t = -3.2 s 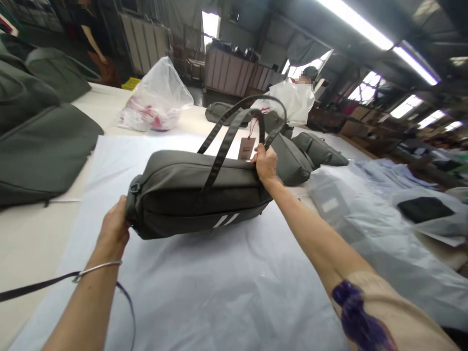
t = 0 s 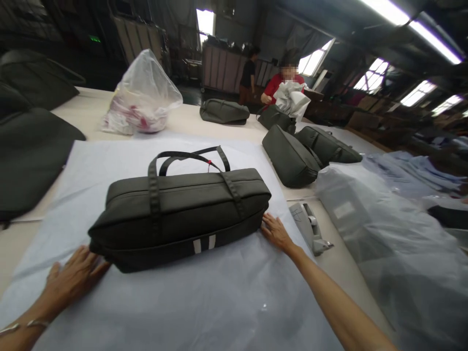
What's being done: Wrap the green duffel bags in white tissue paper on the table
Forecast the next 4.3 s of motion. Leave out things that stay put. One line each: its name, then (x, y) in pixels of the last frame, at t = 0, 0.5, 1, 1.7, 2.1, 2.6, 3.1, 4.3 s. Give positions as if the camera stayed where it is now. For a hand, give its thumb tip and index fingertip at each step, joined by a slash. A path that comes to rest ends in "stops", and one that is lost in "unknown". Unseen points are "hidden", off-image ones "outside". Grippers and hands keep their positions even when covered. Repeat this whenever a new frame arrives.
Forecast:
green duffel bag with white stripes: (184, 216) (198, 212) (201, 211) (190, 222) (176, 237) (141, 271) (173, 259) (131, 271)
right hand: (264, 225)/(261, 216) (266, 193)/(258, 191) (266, 203)/(258, 198) (209, 173)/(214, 165) (195, 180)/(201, 188) unknown

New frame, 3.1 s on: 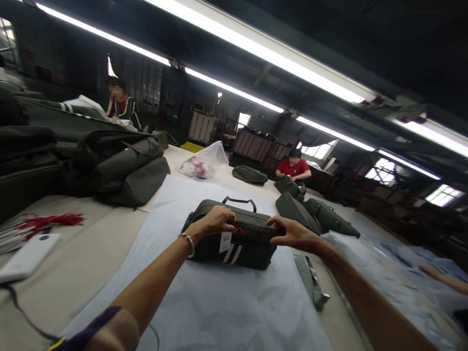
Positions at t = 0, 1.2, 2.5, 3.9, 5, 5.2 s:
green duffel bag with white stripes: (234, 236) (225, 227) (230, 233) (228, 236) (228, 234) (230, 232)
right hand: (273, 241)/(267, 229) (244, 206)/(237, 202) (257, 214)/(258, 211) (261, 218)/(262, 218) (238, 221)/(239, 209) unknown

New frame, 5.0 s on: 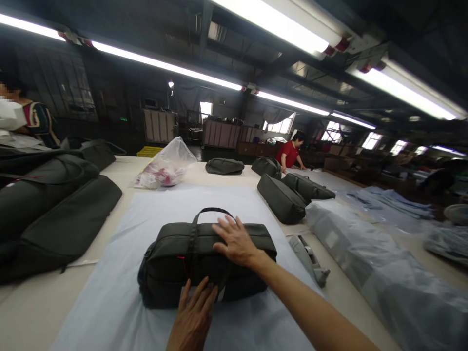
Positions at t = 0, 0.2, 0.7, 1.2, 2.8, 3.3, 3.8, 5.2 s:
green duffel bag with white stripes: (208, 261) (204, 265) (199, 267) (205, 262) (209, 300) stops
white tissue paper sheet: (205, 297) (205, 297) (205, 297) (205, 297) (191, 255) (196, 252) (203, 223) (203, 282)
left hand: (199, 313)/(218, 293) (212, 280)/(219, 268) (200, 230)/(193, 219) (155, 240)/(160, 244) unknown

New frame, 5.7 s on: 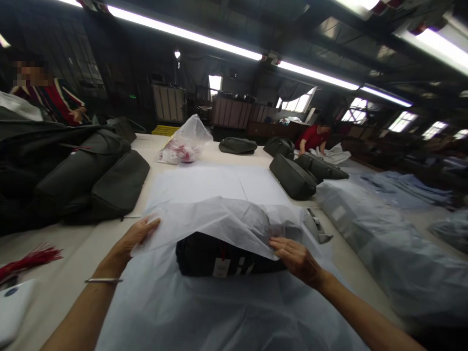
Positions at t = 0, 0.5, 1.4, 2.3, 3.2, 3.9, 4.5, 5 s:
white tissue paper sheet: (227, 226) (230, 229) (253, 233) hidden (227, 305) (230, 307) (234, 314) (213, 302)
right hand: (280, 252)/(270, 252) (277, 250)/(270, 252) (278, 256)/(283, 234) outside outside outside outside outside

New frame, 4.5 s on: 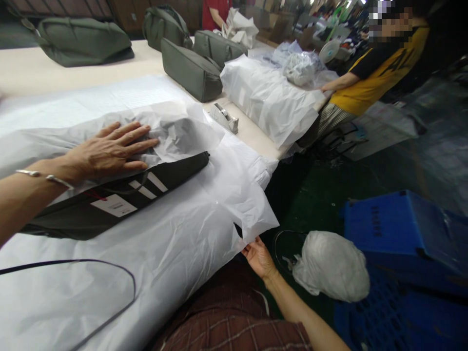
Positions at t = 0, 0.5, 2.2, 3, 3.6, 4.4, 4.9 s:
white tissue paper sheet: (139, 234) (137, 236) (128, 222) (92, 183) (133, 198) (109, 187) (24, 173)
right hand: (248, 241)/(250, 232) (248, 240)/(251, 234) (236, 230)/(243, 215) (111, 89)/(122, 98) (136, 100)/(136, 102) (130, 100)/(135, 104) (127, 99)/(133, 105)

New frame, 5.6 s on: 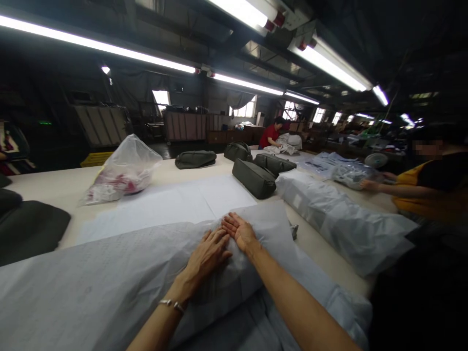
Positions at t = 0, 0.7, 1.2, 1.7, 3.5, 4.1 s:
white tissue paper sheet: (183, 273) (190, 269) (196, 258) (196, 257) (215, 259) (222, 249)
left hand: (229, 251)/(232, 237) (226, 240)/(229, 229) (222, 214)/(219, 221) (233, 220)/(231, 217) (233, 235)/(222, 222) (228, 238)/(220, 222)
right hand: (233, 212)/(231, 214) (226, 217)/(220, 203) (227, 212)/(226, 214) (226, 217)/(229, 218) (282, 240)/(279, 243) (289, 203)/(278, 215)

